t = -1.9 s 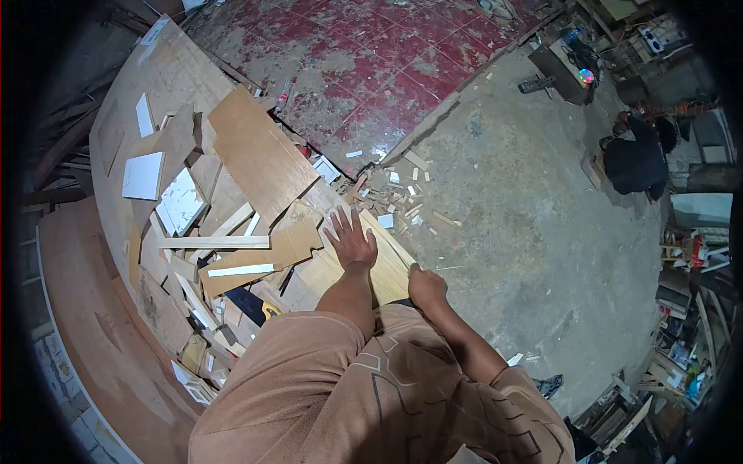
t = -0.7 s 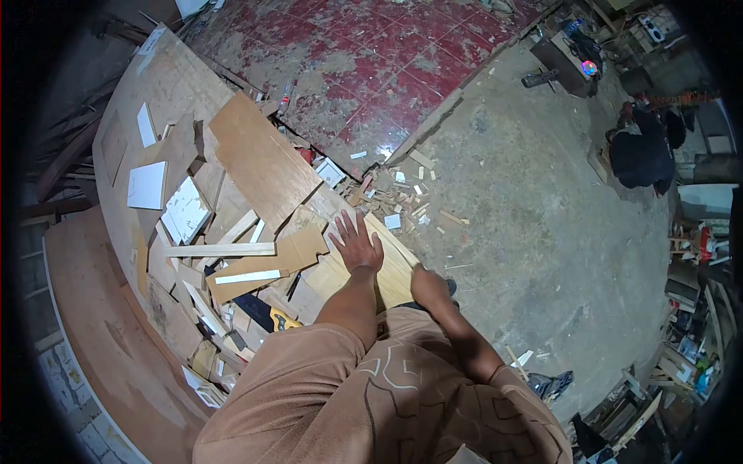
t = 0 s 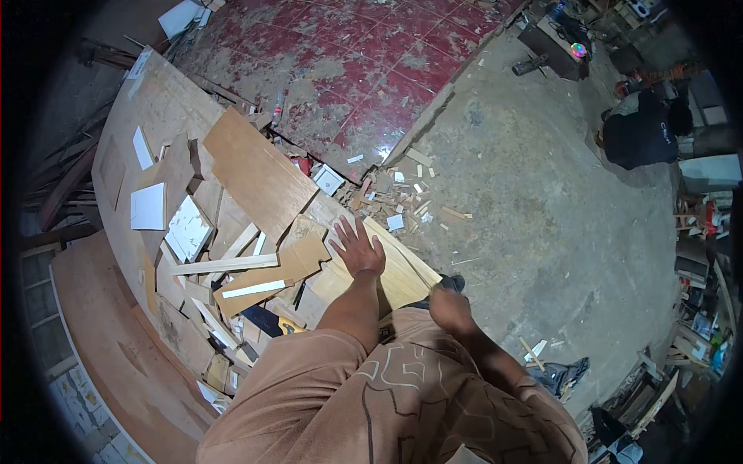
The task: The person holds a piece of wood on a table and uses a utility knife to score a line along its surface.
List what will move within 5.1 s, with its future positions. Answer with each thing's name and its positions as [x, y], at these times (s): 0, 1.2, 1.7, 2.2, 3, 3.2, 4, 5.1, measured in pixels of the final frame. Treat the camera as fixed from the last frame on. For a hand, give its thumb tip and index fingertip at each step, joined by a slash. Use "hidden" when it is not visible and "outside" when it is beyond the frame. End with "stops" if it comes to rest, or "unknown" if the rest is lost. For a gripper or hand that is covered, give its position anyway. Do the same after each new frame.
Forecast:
utility knife: [434, 288] [445, 286] [441, 288] [419, 265] [435, 283] [410, 256] [427, 280] [419, 267]
right hand: [435, 294]/[436, 293] [445, 300]/[445, 299] [445, 300]/[445, 301] [420, 275]/[421, 275] [435, 293]/[436, 294] [411, 265]/[412, 264] [428, 293]/[429, 291] [423, 278]/[423, 277]

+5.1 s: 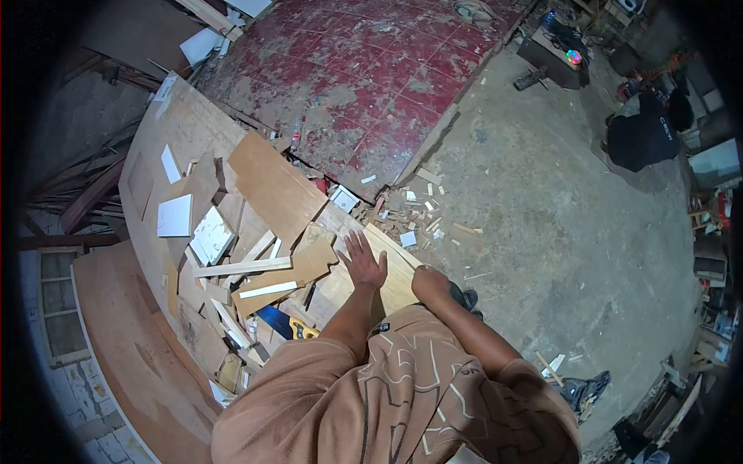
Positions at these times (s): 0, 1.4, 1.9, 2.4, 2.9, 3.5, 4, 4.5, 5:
utility knife: [418, 268] [414, 267] [412, 266] [416, 267] [419, 268] [409, 259] stops
right hand: [421, 278]/[423, 278] [414, 277]/[417, 278] [413, 275]/[416, 277] [417, 276]/[420, 279] [421, 277]/[423, 277] [411, 268]/[415, 268] stops

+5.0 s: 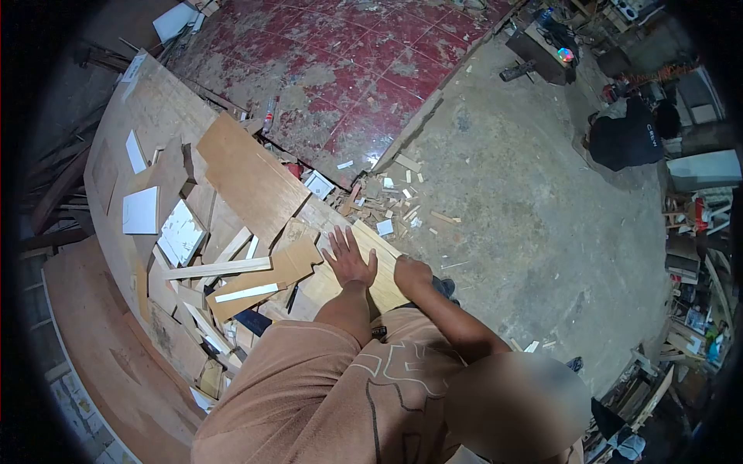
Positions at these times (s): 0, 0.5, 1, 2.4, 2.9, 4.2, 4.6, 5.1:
utility knife: [401, 258] [403, 267] [400, 258] [406, 269] [405, 266] [422, 282] [406, 266] [407, 266]
right hand: [404, 268]/[406, 270] [407, 276]/[410, 276] [402, 270]/[404, 268] [407, 278]/[409, 276] [408, 280]/[410, 279] [424, 292]/[426, 289] [409, 278]/[411, 276] [409, 278]/[411, 273]

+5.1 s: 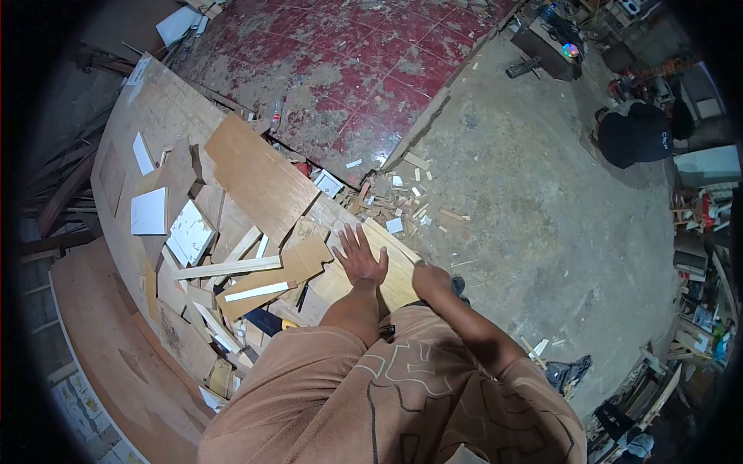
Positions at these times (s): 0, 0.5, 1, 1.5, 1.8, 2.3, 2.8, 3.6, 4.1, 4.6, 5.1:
utility knife: [418, 263] [414, 258] [413, 258] [411, 256] [435, 280] [432, 279] [441, 286] [412, 256] stops
right hand: [420, 275]/[422, 271] [417, 271]/[419, 270] [416, 267]/[417, 267] [413, 267]/[414, 266] [438, 291]/[439, 292] [432, 289]/[433, 288] [444, 296]/[445, 295] [414, 267]/[415, 264] stops

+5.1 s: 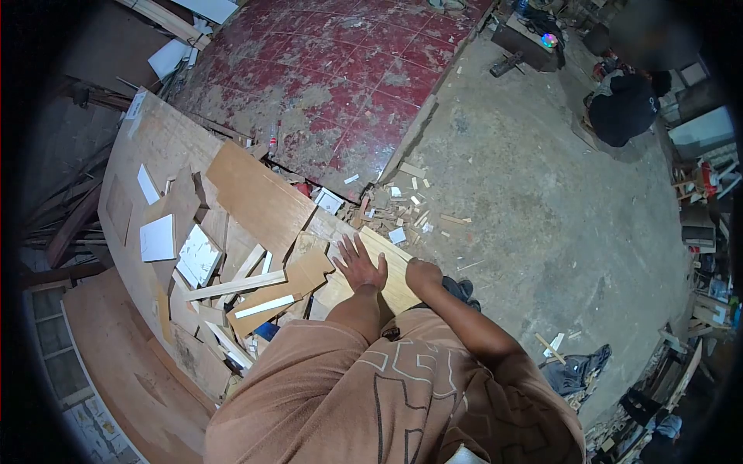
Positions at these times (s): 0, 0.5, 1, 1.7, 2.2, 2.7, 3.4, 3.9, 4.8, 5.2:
utility knife: [411, 261] [414, 263] [410, 261] [423, 278] [423, 276] [432, 286] [415, 267] [413, 262] [412, 263] [430, 285]
right hand: [416, 273]/[417, 271] [415, 272]/[416, 270] [412, 268]/[414, 268] [426, 288]/[429, 287] [425, 286]/[428, 286] [433, 294]/[434, 293] [420, 279]/[422, 280] [416, 273]/[416, 270] [416, 271]/[417, 269] [432, 296]/[434, 293]

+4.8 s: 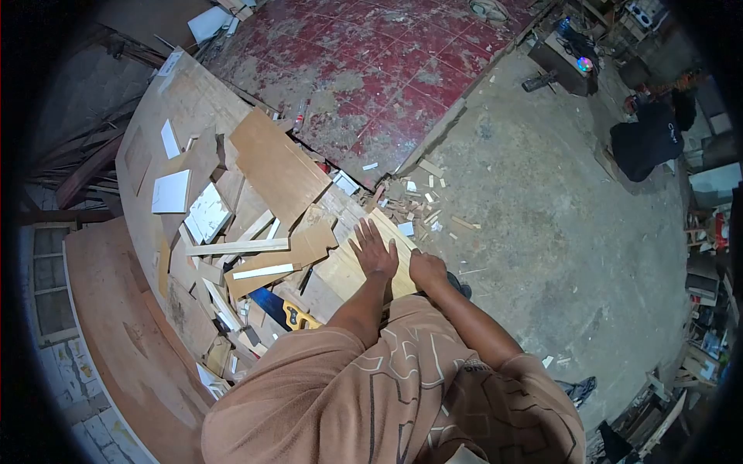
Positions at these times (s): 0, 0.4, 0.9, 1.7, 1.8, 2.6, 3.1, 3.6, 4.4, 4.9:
utility knife: [414, 252] [429, 275] [430, 273] [424, 266] [430, 273] [416, 254] [416, 254] [419, 257] [438, 281] [440, 279]
right hand: [417, 260]/[418, 259] [429, 286]/[432, 284] [433, 283]/[434, 282] [425, 275]/[427, 275] [431, 284]/[433, 285] [419, 265]/[420, 267] [417, 262]/[418, 263] [419, 267]/[420, 266] [440, 290]/[441, 291] [439, 289]/[440, 289]

